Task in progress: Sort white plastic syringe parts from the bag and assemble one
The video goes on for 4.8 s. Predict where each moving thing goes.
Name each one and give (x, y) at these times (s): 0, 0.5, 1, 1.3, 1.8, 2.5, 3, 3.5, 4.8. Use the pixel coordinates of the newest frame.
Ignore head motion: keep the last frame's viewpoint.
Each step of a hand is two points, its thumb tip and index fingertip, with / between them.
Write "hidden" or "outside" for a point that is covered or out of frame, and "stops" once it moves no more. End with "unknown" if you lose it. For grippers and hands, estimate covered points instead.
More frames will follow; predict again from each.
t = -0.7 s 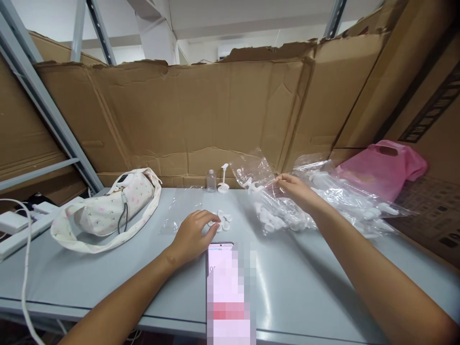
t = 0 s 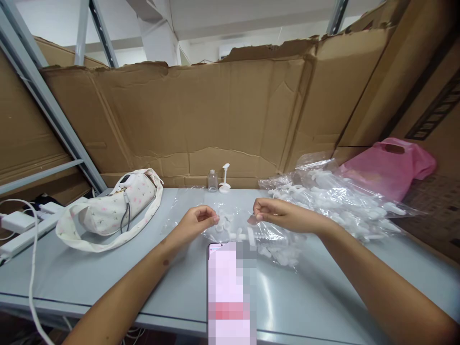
clear plastic bag: (264, 240) (251, 229) (243, 192) (237, 204) (260, 201) (262, 197) (280, 186) (280, 188) (265, 190)
clear syringe with white plunger: (260, 238) (247, 230) (239, 188) (234, 201) (252, 204) (235, 201) (211, 198) (224, 198) (233, 200)
left hand: (221, 218)/(217, 221) (215, 217)/(212, 220) (197, 200)/(196, 206) (207, 206)/(205, 212) (220, 213)/(219, 196) (209, 209)/(210, 205) (193, 204)/(197, 200) (212, 205)/(214, 199) (222, 206)/(222, 208)
right hand: (258, 220)/(262, 220) (261, 212)/(255, 202) (282, 194)/(274, 189) (265, 204)/(261, 209) (267, 203)/(261, 202) (281, 197)/(277, 187) (301, 188)/(303, 177) (297, 191)/(297, 180) (286, 196)/(278, 182)

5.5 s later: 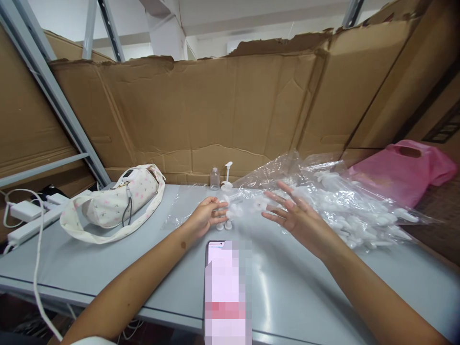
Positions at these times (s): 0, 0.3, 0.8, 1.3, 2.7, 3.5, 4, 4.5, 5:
clear plastic bag: (264, 186) (264, 183) (265, 180) (270, 176) (249, 257) (245, 267) (235, 271) (260, 268) (261, 264)
left hand: (223, 203)/(218, 204) (224, 203)/(220, 204) (221, 206)/(222, 204) (223, 210)/(223, 207) (229, 217)/(222, 219) (233, 225)/(236, 215) (239, 232)/(236, 238) (220, 214)/(218, 222) (228, 217)/(227, 224)
right hand: (285, 199)/(279, 182) (285, 198)/(278, 183) (288, 196)/(279, 183) (293, 194)/(282, 183) (253, 228)/(245, 224) (251, 223)/(248, 231) (244, 233)/(247, 244) (262, 214)/(265, 227) (272, 207)/(261, 215)

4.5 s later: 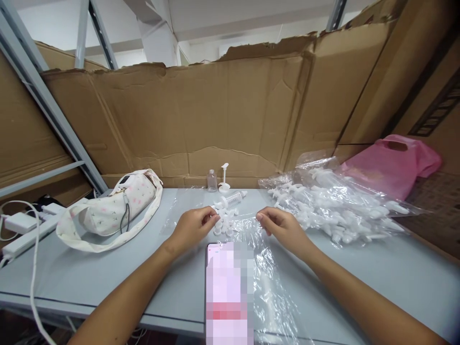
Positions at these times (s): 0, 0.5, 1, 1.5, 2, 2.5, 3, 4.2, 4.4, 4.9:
clear plastic bag: (259, 268) (259, 264) (251, 252) (238, 212) (240, 193) (251, 189) (252, 178) (241, 188) (240, 187) (247, 176)
left hand: (218, 216)/(216, 224) (226, 219)/(224, 226) (223, 215)/(224, 220) (216, 214)/(219, 218) (223, 219)/(224, 219) (218, 230)/(229, 209) (226, 222)/(229, 220) (221, 216)/(213, 194) (222, 218)/(214, 195) (220, 215)/(214, 193)
right hand: (259, 214)/(262, 226) (268, 206)/(258, 215) (261, 211)/(260, 220) (255, 219)/(252, 224) (253, 223)/(247, 215) (260, 213)/(255, 207) (261, 221)/(247, 207) (255, 216)/(243, 217) (245, 226)/(243, 217) (245, 224)/(243, 223)

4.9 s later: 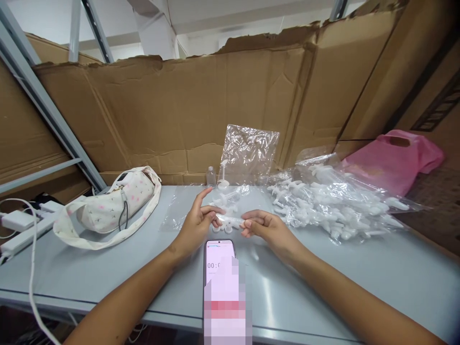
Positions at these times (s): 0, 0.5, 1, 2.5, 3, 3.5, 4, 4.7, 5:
clear plastic bag: (245, 172) (253, 170) (234, 178) (184, 201) (185, 207) (186, 207) (187, 208) (184, 204) (184, 204)
left hand: (218, 212)/(212, 190) (207, 201)/(202, 187) (218, 213)/(212, 194) (161, 221)/(174, 203) (164, 226)/(176, 208) (170, 211)/(176, 202) (196, 203)/(197, 200) (212, 199)/(212, 195) (222, 204)/(219, 195)
right hand: (243, 221)/(242, 220) (256, 209)/(253, 209) (245, 219)/(242, 220) (248, 222)/(243, 214) (249, 219)/(244, 218) (249, 218)/(245, 220) stops

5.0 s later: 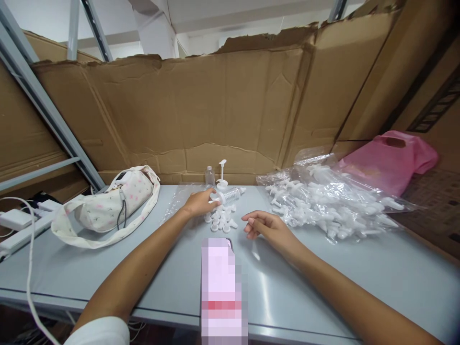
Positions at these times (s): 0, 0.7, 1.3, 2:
clear syringe with white plunger: (230, 196) (234, 187) (252, 205) (249, 210)
left hand: (221, 203)/(217, 195) (212, 187)/(215, 191) (237, 217)/(233, 207) (229, 210)/(228, 217)
right hand: (247, 218)/(243, 221) (256, 210)/(257, 196) (262, 208)/(260, 201) (263, 208)/(258, 205)

